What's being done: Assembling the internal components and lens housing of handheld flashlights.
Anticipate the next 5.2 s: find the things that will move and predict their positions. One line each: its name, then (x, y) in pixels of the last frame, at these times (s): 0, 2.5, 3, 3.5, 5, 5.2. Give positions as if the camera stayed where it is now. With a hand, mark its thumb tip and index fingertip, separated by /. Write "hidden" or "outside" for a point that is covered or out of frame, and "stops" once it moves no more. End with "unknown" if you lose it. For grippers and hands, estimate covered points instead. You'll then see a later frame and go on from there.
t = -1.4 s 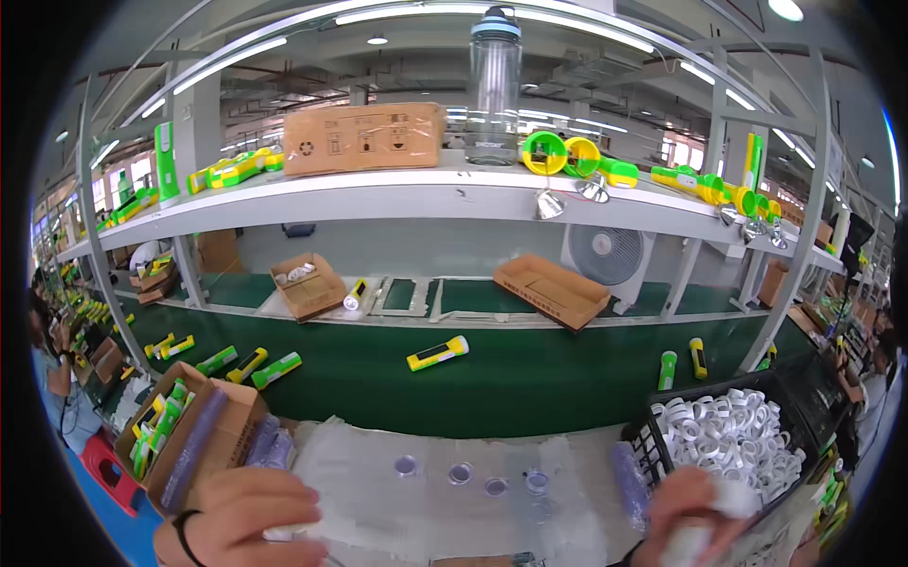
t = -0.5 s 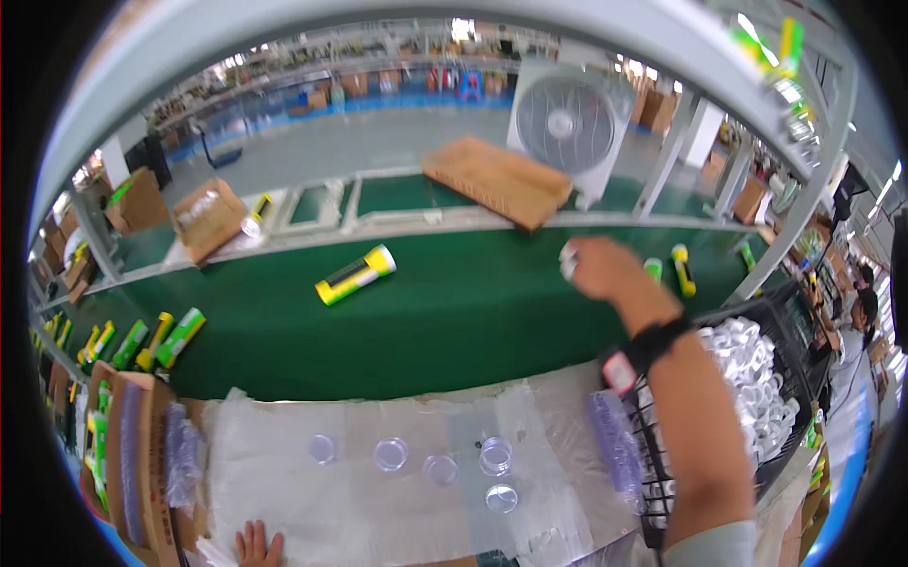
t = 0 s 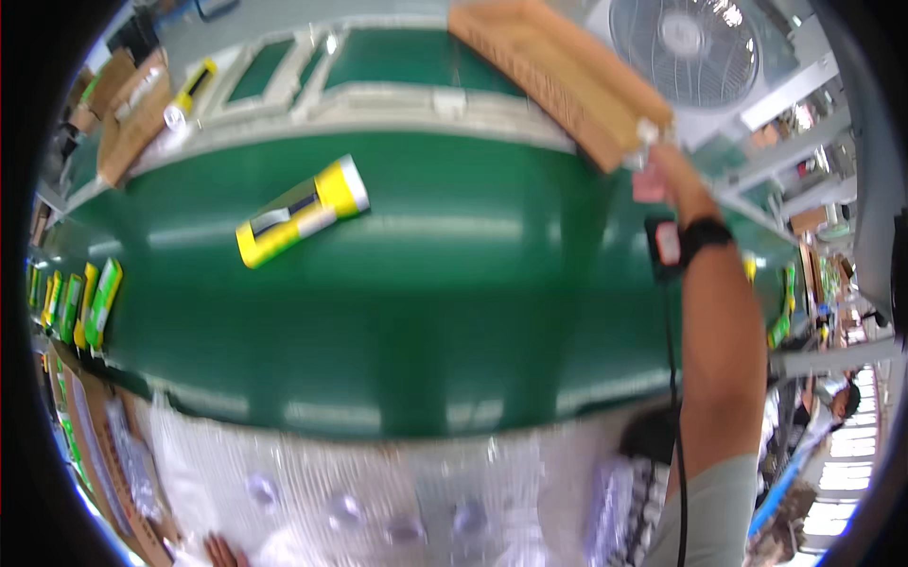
green and yellow flashlight: (104, 302) (104, 302) (104, 302) (104, 302) (104, 302) (128, 273)
left hand: outside/(236, 551) (182, 465)/(168, 424) outside/(212, 565) outside/(227, 548) (131, 321)/(116, 293) (119, 322)/(105, 289)
right hand: (628, 133)/(635, 136) (715, 138)/(714, 130) (762, 175)/(765, 168) (754, 172)/(756, 137) outside outside

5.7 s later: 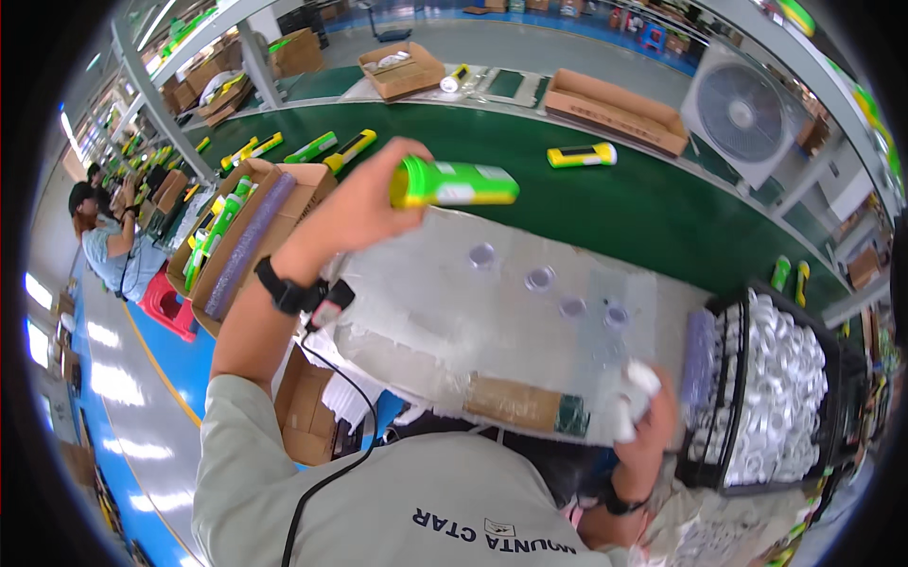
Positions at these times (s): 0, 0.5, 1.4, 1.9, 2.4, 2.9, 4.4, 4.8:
green and yellow flashlight: (454, 184) (550, 385) (558, 351) (554, 393) (551, 396) (548, 399) stops
silver reflector cup: hidden (496, 394) (528, 334) (538, 357) (549, 381) (560, 406) stops
clear round lens: (604, 348) (604, 348) (604, 348) (604, 348) (604, 348) (604, 348) (565, 428) (570, 408)
left hand: (420, 214)/(427, 165) (506, 425)/(541, 384) (529, 357)/(541, 321) (562, 386)/(589, 382) (558, 426)/(587, 423) (539, 425)/(584, 394) (539, 431)/(580, 392) (542, 437)/(581, 385)
right hand: (613, 398)/(629, 369) (531, 407)/(559, 368) (528, 367)/(556, 342) (509, 382)/(542, 346) (523, 408)/(541, 374) (614, 351)/(630, 343) (573, 443)/(664, 393) (582, 407)/(648, 342)

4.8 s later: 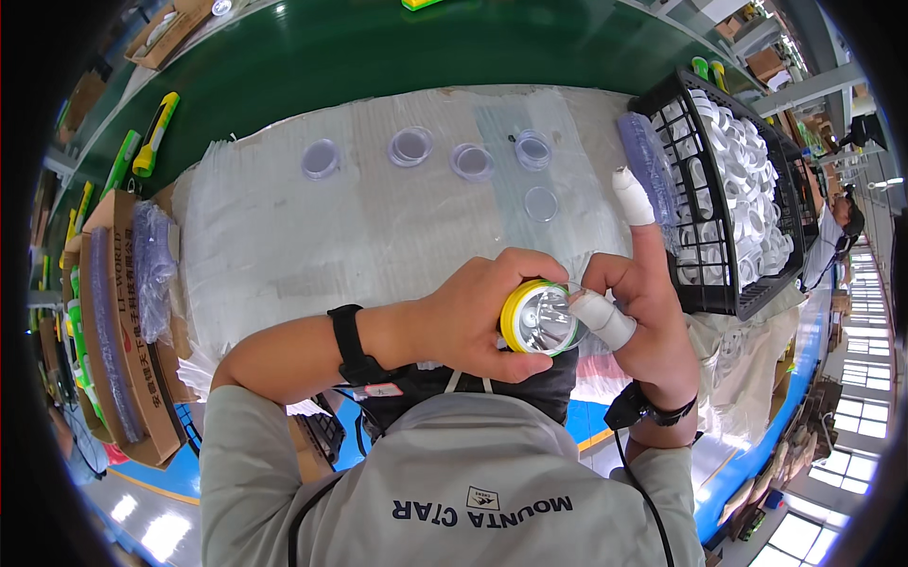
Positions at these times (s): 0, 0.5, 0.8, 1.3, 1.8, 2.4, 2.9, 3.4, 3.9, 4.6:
green and yellow flashlight: (532, 318) (534, 324) (513, 316) (515, 309) (526, 308) (532, 311) (537, 328) (532, 309) (543, 328) (513, 315)
silver reflector cup: (545, 319) (547, 324) (521, 316) (513, 306) (533, 309) (556, 311) hidden hidden hidden hidden
clear round lens: (556, 315) (548, 323) (518, 316) (497, 301) (532, 308) (557, 311) hidden hidden hidden hidden
white plastic bezel ring: hidden hidden hidden hidden hidden (562, 320) (555, 331) (539, 319) (576, 326) hidden
left hand: (537, 364)/(555, 275) (541, 368)/(568, 288) (520, 359)/(542, 285) (515, 355)/(528, 265) (528, 354)/(549, 268) (514, 345)/(550, 237) (515, 342)/(567, 330) (532, 328)/(558, 291) (538, 354)/(573, 331) (559, 322)/(593, 303)
right hand: (572, 307)/(625, 183) (559, 314)/(584, 184) (619, 338)/(617, 263) (754, 281)/(755, 252) (782, 274)/(789, 246) (589, 346)/(568, 234) (587, 341)/(547, 246) (583, 326)/(509, 250) (548, 358)/(575, 261) (568, 326)/(572, 249)

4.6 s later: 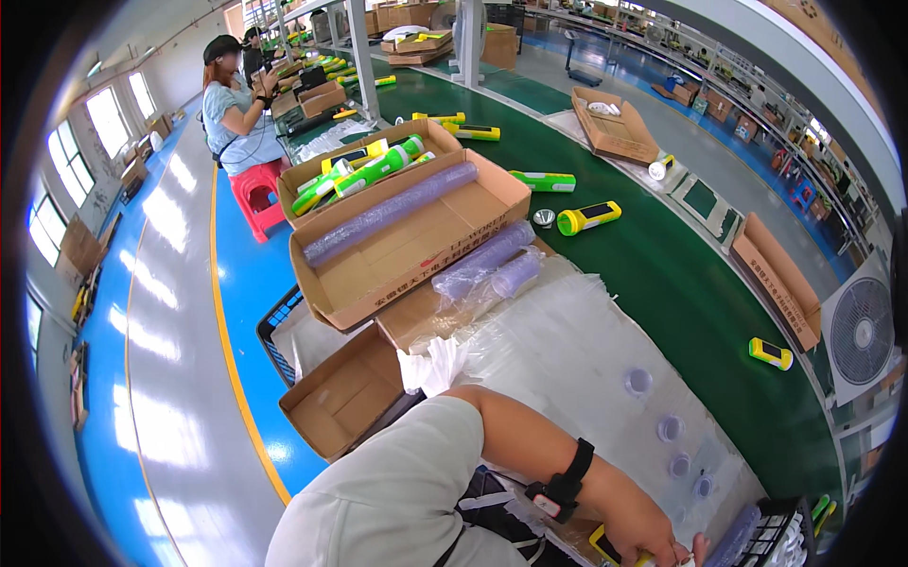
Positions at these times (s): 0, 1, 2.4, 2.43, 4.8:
green and yellow flashlight: (616, 549) (670, 551) (658, 537) (656, 537) (680, 290)
white plastic bezel ring: hidden (686, 556) (692, 552) (690, 551) (698, 276)
left hand: outside (649, 565)/(704, 547) (635, 549)/(684, 519) (632, 553)/(680, 523) unknown
right hand: outside/(681, 543) outside/(722, 550) (708, 564)/(752, 539) outside/(754, 536) unknown

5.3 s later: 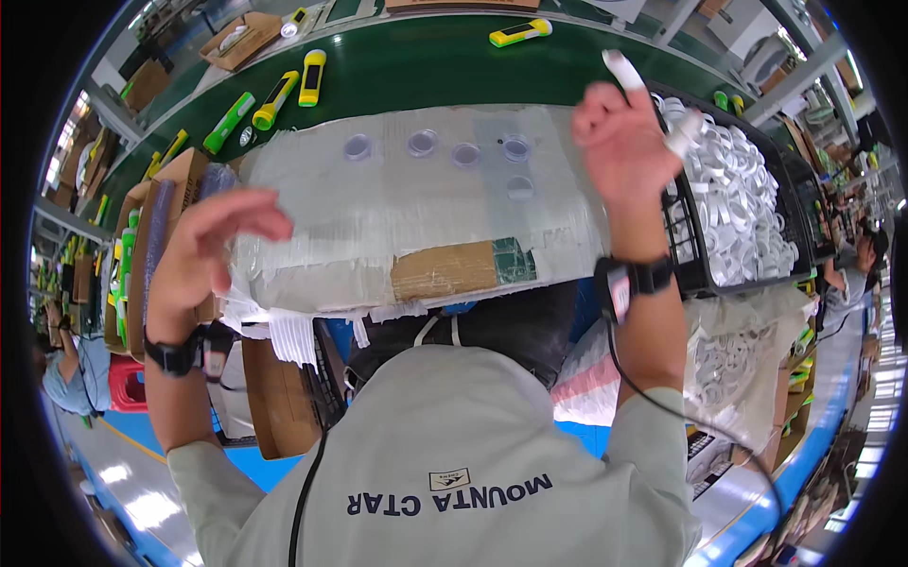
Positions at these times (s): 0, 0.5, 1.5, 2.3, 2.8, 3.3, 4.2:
green and yellow flashlight: (275, 99) (275, 99) hidden (295, 90) (282, 86) (450, 169) (443, 171)
silver reflector cup: (248, 136) (248, 136) (248, 136) (248, 136) (307, 132) (399, 134) (440, 181)
left hand: (218, 290)/(274, 186) (293, 18)/(360, 4) (233, 161)/(264, 101) (316, 89)/(301, 73) (289, 94)/(277, 65) (419, 142)/(418, 91) (457, 190)/(462, 140)
right hand: (703, 116)/(609, 65) (481, 170)/(464, 157) (370, 563)/(340, 559) (419, 177)/(403, 168) (444, 155)/(434, 132) (422, 197)/(418, 164) (538, 120)/(543, 106)

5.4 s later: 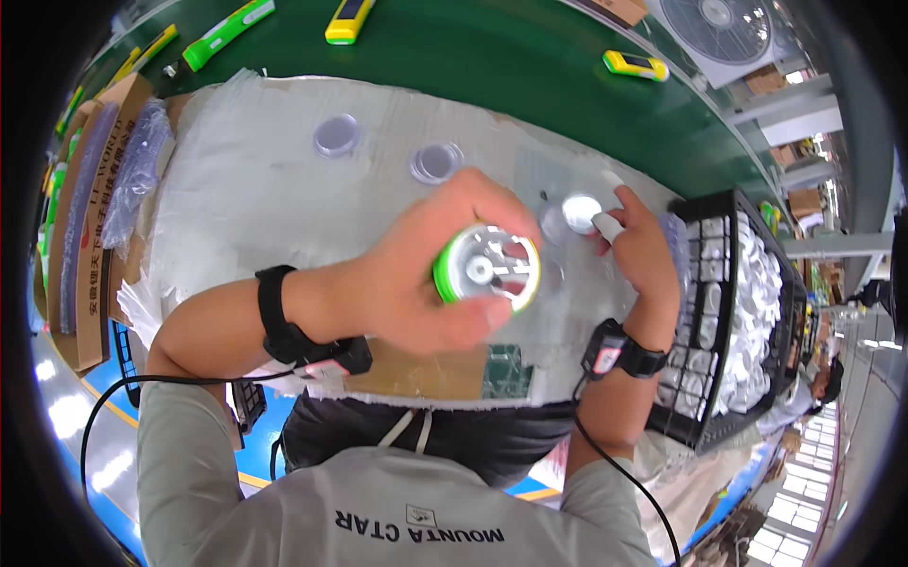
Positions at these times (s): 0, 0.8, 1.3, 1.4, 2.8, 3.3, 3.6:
green and yellow flashlight: (477, 271) (503, 273) (503, 277) (498, 279) (465, 261) (460, 261) (473, 260)
silver reflector cup: (492, 268) (518, 275) (520, 275) (514, 277) (479, 258) (472, 259) (488, 261)
clear round lens: (582, 214) (539, 229) (444, 265) (433, 265) (509, 277) (497, 278) (517, 284)
white plastic bezel ring: hidden hidden hidden hidden (739, 363) (760, 366) (616, 360)
left hand: (499, 318)/(522, 223) (515, 343)/(534, 235) (522, 349)/(536, 231) (517, 352)/(533, 231) (481, 303)/(482, 209) (479, 311)/(477, 206) (490, 315)/(491, 203)
right hand: (600, 223)/(607, 179) (653, 231)/(679, 177) (552, 274)/(595, 147) (544, 271)/(583, 141) (732, 369)/(741, 353) (780, 376)/(769, 352) (649, 356)/(640, 325)

